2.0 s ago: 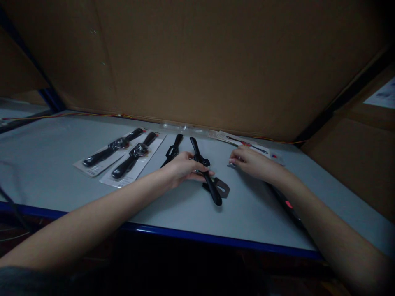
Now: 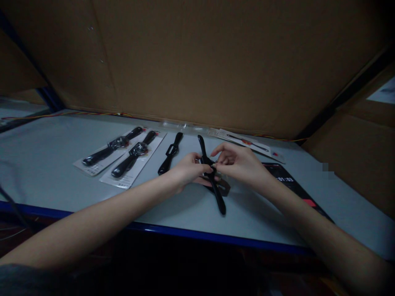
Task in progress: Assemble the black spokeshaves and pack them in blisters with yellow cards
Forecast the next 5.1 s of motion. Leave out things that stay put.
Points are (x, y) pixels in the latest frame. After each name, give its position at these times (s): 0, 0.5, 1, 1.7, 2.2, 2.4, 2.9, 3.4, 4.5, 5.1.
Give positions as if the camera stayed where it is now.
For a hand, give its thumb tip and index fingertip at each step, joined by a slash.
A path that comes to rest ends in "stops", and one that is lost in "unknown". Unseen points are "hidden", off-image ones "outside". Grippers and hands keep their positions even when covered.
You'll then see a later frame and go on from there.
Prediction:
right hand: (216, 167)/(212, 158) (213, 167)/(212, 166) (210, 162)/(211, 164) (212, 164)/(215, 162) (215, 162)/(213, 162) (216, 164)/(217, 168) (215, 166)/(209, 162) (213, 166)/(211, 167) (215, 163)/(218, 163) (216, 169)/(210, 159)

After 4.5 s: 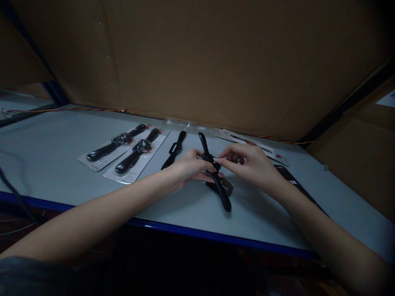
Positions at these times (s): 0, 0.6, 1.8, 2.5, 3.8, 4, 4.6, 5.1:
black spokeshave: (214, 169) (214, 169) (213, 170) (211, 182) (211, 171) stops
small silver thumbscrew: (216, 162) (217, 162) hidden (215, 179) (214, 166) hidden hidden hidden
left hand: (217, 171)/(214, 158) (218, 171)/(213, 159) (217, 174)/(213, 161) (216, 188)/(221, 179) (221, 183)/(218, 162) (219, 182)/(215, 160) (222, 182)/(216, 162) (223, 182)/(214, 160)
right hand: (219, 162)/(221, 162) (219, 168)/(214, 158) (218, 167)/(223, 169) (224, 182)/(215, 186) (217, 169)/(224, 172) (215, 169)/(228, 180) (217, 165)/(229, 178) (216, 166)/(229, 177)

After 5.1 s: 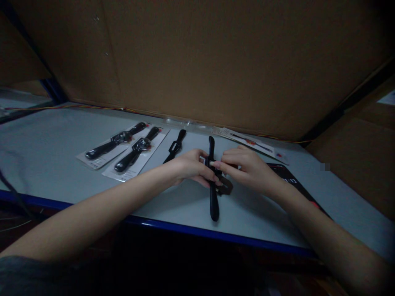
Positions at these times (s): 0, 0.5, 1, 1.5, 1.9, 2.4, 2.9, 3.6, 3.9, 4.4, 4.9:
left hand: (223, 181)/(214, 159) (216, 177)/(213, 158) (215, 177)/(213, 158) (215, 176)/(213, 157) (216, 177)/(210, 156) (215, 178)/(213, 158) (216, 179)/(214, 158) (216, 178)/(213, 158) (216, 177)/(214, 158) stops
right hand: (215, 165)/(228, 176) (213, 160)/(224, 177) (218, 171)/(213, 162) (217, 168)/(228, 178) (224, 171)/(215, 169) (218, 163)/(229, 175) (216, 167)/(228, 176) (221, 173)/(215, 170) (218, 169)/(226, 176) (220, 171)/(220, 165) (223, 165)/(222, 163)

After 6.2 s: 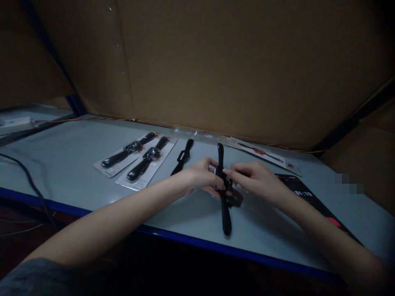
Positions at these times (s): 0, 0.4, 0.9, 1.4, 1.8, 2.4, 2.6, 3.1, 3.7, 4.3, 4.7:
black spokeshave: (223, 181) (220, 181) (222, 181) (218, 171) (214, 171) (207, 164) (205, 158) (206, 147) (206, 146) (207, 142) (206, 143)
small silver thumbscrew: (226, 175) (226, 173) (224, 170) (223, 168) (219, 166) hidden hidden hidden hidden hidden hidden
clear plastic blister: (199, 134) (199, 134) (199, 134) (199, 134) (199, 134) (204, 130) (213, 120) (201, 153) (202, 147) (205, 144) (205, 144)
left hand: (226, 188)/(222, 167) (226, 188)/(220, 167) (225, 190)/(223, 168) (220, 179)/(219, 160) (214, 166)/(219, 164) (207, 152)/(209, 155) (201, 138)/(205, 147) (213, 147)/(210, 144) (208, 138)/(209, 138) (207, 139)/(204, 135) (200, 132)/(204, 134)
right hand: (225, 173)/(233, 186) (227, 182)/(234, 186) (224, 174)/(230, 179) (221, 155)/(231, 176) (206, 136)/(208, 133) (213, 127)/(214, 126) (224, 128)/(230, 131) (222, 159)/(214, 160) (225, 167)/(219, 162) (219, 172)/(217, 164) (225, 168)/(218, 155)

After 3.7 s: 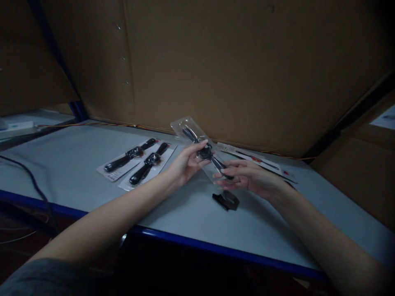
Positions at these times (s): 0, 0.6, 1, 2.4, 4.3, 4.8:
black spokeshave: (206, 153) (207, 149) (206, 150) (214, 153) (201, 174) (200, 176)
clear plastic blister: (202, 154) (205, 151) (205, 151) (214, 153) (196, 182) (192, 183)
yellow backing card: (257, 161) (257, 161) (257, 161) (257, 161) hidden (285, 127)
left hand: (208, 145)/(208, 145) (207, 146)/(204, 142) (201, 140)/(204, 141) (220, 162)/(213, 145) (212, 165)/(215, 169) (212, 147)/(217, 169)
right hand: (223, 173)/(217, 168) (218, 177)/(216, 169) (223, 173)/(217, 161) (224, 169)/(210, 168) unknown

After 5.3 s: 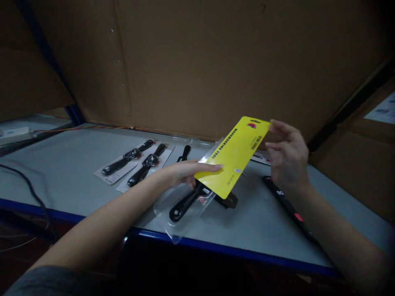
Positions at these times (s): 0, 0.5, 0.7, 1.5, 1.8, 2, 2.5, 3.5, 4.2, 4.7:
black spokeshave: (199, 187) (203, 188) (203, 189) (201, 190) (201, 191) (201, 192) (200, 195) (190, 199) (184, 155) (181, 127)
clear plastic blister: (193, 194) (197, 193) (196, 194) (195, 193) (196, 195) (197, 196) (195, 198) (183, 209) (196, 195) (185, 126)
yellow backing card: (235, 156) (277, 138) (287, 134) (295, 129) (302, 128) (303, 129) (286, 136) (214, 178) (198, 193) (192, 123)
left hand: (221, 171)/(223, 177) (227, 175)/(224, 191) (225, 183)/(223, 193) (221, 191)/(220, 192) (221, 194)/(221, 194) (221, 195)/(222, 195) (220, 200)/(219, 198) (225, 163)/(230, 177) (225, 178)/(226, 182) (180, 144)/(179, 128)
right hand: (265, 140)/(263, 129) (268, 138)/(266, 136) (277, 135)/(279, 133) (280, 135)/(281, 133) (288, 133)/(290, 131) (290, 132)/(293, 128) (273, 137)/(274, 137) (241, 152)/(243, 147) (232, 162)/(234, 140) (256, 145)/(255, 134)

